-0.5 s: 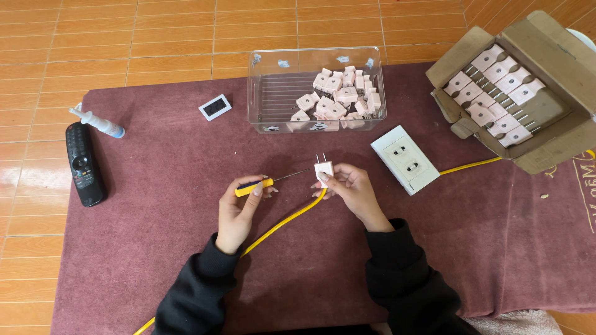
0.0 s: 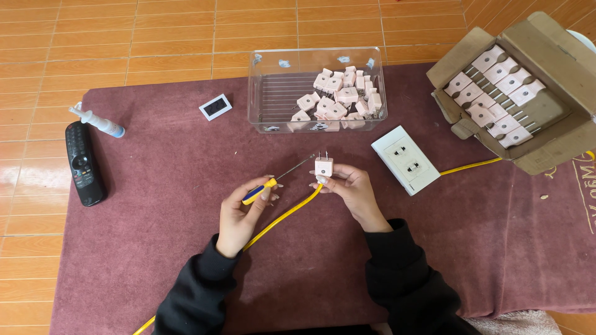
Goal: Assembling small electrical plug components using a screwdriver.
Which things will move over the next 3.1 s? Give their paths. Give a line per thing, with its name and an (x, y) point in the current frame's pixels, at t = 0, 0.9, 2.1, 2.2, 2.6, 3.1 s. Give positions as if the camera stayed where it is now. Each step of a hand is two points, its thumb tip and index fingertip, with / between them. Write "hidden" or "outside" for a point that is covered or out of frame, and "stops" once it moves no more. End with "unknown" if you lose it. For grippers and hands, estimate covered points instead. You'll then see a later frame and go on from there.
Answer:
yellow and blue screwdriver: (271, 183) (283, 208) (277, 195) (281, 200) (284, 204) (284, 204)
left hand: (269, 193)/(269, 178) (281, 212)/(281, 204) (275, 195)/(282, 180) (279, 211)/(296, 204) (285, 216)/(295, 213) (285, 218)/(297, 214)

